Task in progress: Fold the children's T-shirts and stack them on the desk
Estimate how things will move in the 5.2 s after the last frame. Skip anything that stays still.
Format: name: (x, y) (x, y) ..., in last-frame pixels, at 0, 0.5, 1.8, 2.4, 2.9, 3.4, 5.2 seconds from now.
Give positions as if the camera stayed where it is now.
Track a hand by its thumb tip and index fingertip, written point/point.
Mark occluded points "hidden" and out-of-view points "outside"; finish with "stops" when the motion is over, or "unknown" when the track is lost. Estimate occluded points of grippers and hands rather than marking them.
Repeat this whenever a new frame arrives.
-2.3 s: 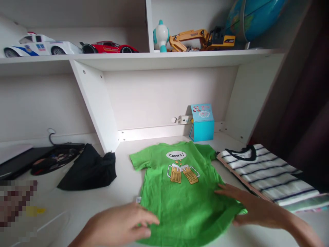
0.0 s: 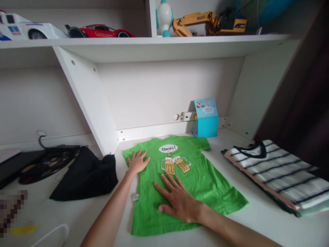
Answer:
green T-shirt with beer mug print: (177, 175) (179, 179) (180, 182) (178, 181) (187, 184) (194, 183) (189, 193)
left hand: (149, 158)/(146, 152) (162, 161)/(158, 153) (156, 160)/(153, 154) (130, 157)/(127, 153) (137, 141)/(134, 134) (172, 141)/(166, 135) (166, 158)/(165, 151)
right hand: (157, 213)/(154, 186) (156, 222)/(153, 190) (157, 224)/(154, 193) outside/(131, 244) (174, 224)/(170, 216) (200, 222)/(195, 216) unknown

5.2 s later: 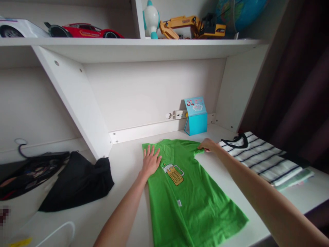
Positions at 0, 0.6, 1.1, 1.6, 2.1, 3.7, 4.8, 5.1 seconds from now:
green T-shirt with beer mug print: (184, 187) (180, 189) (180, 193) (173, 192) (172, 183) (181, 203) (168, 148) (173, 169)
left hand: (161, 156)/(160, 150) (150, 149)/(147, 144) (152, 153)/(152, 148) (152, 154)/(151, 148) (157, 156)/(153, 150) outside/(167, 242) (148, 141)/(149, 136) (145, 177)/(153, 159)

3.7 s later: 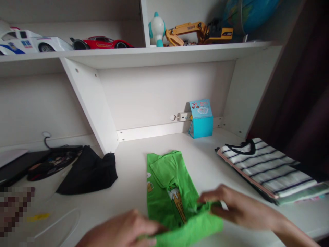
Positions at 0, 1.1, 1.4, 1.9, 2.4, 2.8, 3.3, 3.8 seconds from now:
green T-shirt with beer mug print: (174, 199) (166, 147) (169, 168) (177, 171) (187, 195) (186, 193) (186, 195) (192, 188)
left hand: (148, 241)/(158, 232) (149, 140)/(151, 136) (145, 173)/(153, 157) (172, 182)/(173, 175) (156, 169)/(156, 169) (154, 171)/(152, 171) (175, 192)/(167, 170) (162, 190)/(163, 187)
right hand: (205, 206)/(194, 206) (183, 134)/(183, 132) (192, 186)/(187, 181) (191, 182)/(189, 177) (193, 161)/(188, 156) (183, 155)/(182, 152) (176, 175)/(175, 161) (200, 167)/(199, 163)

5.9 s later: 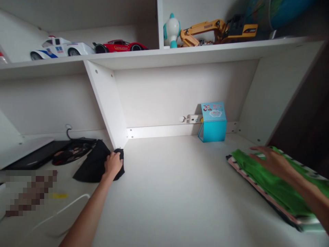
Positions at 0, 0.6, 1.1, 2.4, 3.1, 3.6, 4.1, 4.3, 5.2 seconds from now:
green T-shirt with beer mug print: (275, 183) (288, 181) stops
black T-shirt with white lettering: (98, 165) (159, 182) (159, 184) (180, 189) (200, 212) (210, 217) (199, 188) (178, 121) (173, 183)
left hand: (121, 159)/(121, 155) (179, 198)/(188, 195) (176, 203)/(182, 204) (176, 244)/(190, 211) (155, 213)/(156, 219) unknown
right hand: (249, 153)/(247, 150) (183, 178)/(177, 169) (189, 179)/(180, 177) (185, 206)/(178, 212) (246, 222)/(232, 199) outside/(228, 234) (211, 141)/(207, 139) (213, 112)/(206, 99) (212, 186)/(207, 173)

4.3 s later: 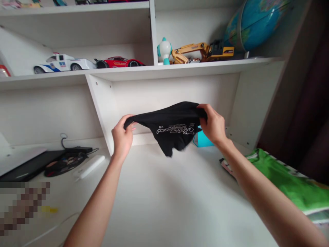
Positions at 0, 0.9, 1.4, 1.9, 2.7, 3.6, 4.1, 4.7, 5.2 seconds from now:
black T-shirt with white lettering: (172, 127) (170, 187) (170, 182) (173, 188) (170, 186) (168, 179) (172, 193) (171, 194) (173, 192)
left hand: (132, 123)/(135, 116) (157, 169)/(159, 164) (154, 160)/(150, 154) unknown
right hand: (203, 118)/(196, 108) (207, 189)/(202, 176) (223, 205)/(222, 213) (180, 147)/(178, 144) (160, 154)/(161, 149) (156, 216)/(153, 189) outside/(170, 215) outside/(173, 223) outside

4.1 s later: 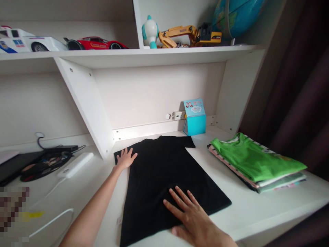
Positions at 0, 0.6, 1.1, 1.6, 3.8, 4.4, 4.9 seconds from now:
black T-shirt with white lettering: (164, 182) (164, 183) (165, 180) (171, 176) (174, 175) (172, 183) (168, 186)
left hand: (136, 153)/(132, 149) (135, 161)/(133, 156) (123, 154)/(117, 152) (120, 149)/(118, 150) (155, 153)/(154, 148) (156, 153)/(155, 149) (148, 148)/(145, 143)
right hand: (172, 235)/(163, 202) (176, 237)/(166, 208) outside/(113, 241) (147, 209)/(134, 211) (148, 227)/(139, 213) (187, 145)/(190, 145) (158, 137)/(160, 135)

